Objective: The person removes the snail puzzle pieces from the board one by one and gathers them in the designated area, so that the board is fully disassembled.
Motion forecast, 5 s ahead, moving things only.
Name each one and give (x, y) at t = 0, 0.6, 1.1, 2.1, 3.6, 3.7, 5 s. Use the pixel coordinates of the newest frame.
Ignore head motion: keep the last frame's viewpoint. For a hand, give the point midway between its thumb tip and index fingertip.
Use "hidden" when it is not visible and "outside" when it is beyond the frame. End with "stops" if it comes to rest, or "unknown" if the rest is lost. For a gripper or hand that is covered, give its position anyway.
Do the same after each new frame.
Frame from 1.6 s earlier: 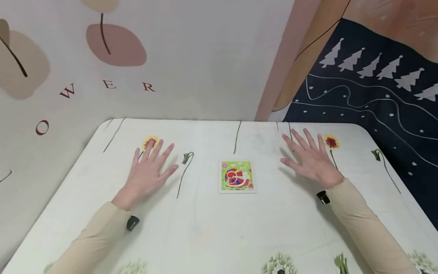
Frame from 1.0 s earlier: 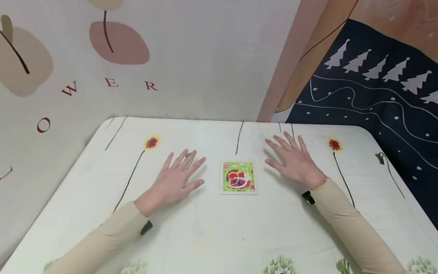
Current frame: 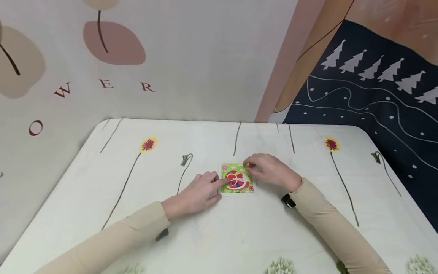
green puzzle piece with pink flower: (226, 168) (226, 168) (226, 168) (228, 162) (229, 162) (229, 161) (238, 161)
left hand: (219, 191) (220, 189) (218, 189) (221, 182) stops
right hand: (239, 170) (237, 172) (229, 172) (222, 163) (223, 160) (224, 159) (234, 157)

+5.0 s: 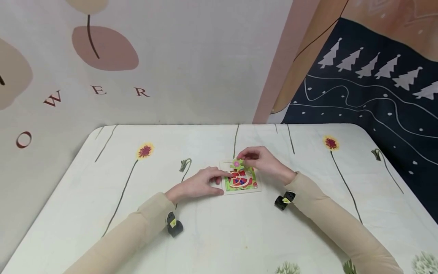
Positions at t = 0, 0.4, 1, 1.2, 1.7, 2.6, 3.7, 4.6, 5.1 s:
green puzzle piece with pink flower: (238, 164) (248, 162) (263, 159) (269, 159) (279, 158) (281, 161) (281, 161) hidden hidden
left hand: (222, 185) (222, 185) (222, 186) (222, 186) (222, 186) (222, 186) (223, 185) (230, 182) (231, 182)
right hand: (234, 160) (244, 156) (260, 154) (265, 154) (276, 153) (276, 155) (274, 156) (256, 160) (246, 164)

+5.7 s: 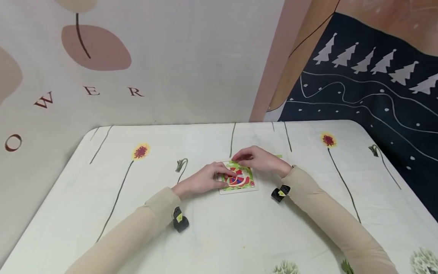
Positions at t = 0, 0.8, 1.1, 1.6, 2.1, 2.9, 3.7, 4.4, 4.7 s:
green puzzle edge piece with cloud: (235, 165) (235, 165) (235, 164) (235, 163) (236, 161) (242, 161) (258, 159) (273, 158) (279, 158)
right hand: (229, 163) (226, 165) (227, 164) (229, 163) (230, 159) (238, 157) (254, 155) (268, 154) (275, 154)

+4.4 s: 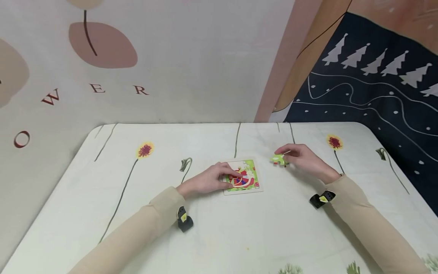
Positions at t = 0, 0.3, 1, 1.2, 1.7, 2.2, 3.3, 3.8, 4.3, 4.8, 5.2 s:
green puzzle edge piece with cloud: (279, 159) (285, 159) (296, 160) (297, 160) (297, 160) (294, 160) hidden hidden (298, 160) stops
right hand: (274, 155) (281, 156) (292, 156) (292, 156) (291, 156) (291, 156) (276, 159) (263, 159) (249, 162) (243, 164) (243, 167)

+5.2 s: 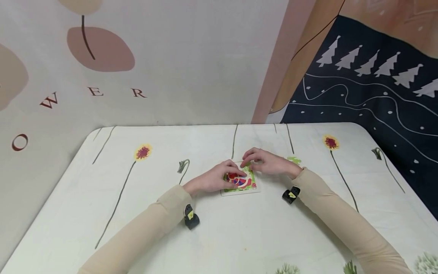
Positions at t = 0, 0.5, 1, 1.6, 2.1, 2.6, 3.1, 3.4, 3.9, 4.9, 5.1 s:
green puzzle corner piece with snail eyes: (247, 166) (247, 166) (248, 164) (254, 165) (265, 165) (275, 165) (286, 163) (293, 162) (301, 161) (305, 161) (305, 161)
right hand: (240, 168) (240, 168) (242, 161) (248, 160) (259, 161) (271, 160) (281, 158) (287, 156) (295, 156) (300, 157) (300, 157)

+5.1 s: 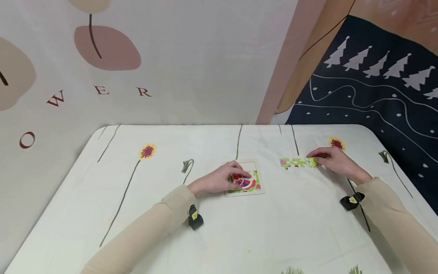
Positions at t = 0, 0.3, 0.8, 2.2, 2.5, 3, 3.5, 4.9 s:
right hand: (305, 158) (305, 158) (308, 156) (279, 165) (269, 168) (254, 175) (250, 177) (249, 173)

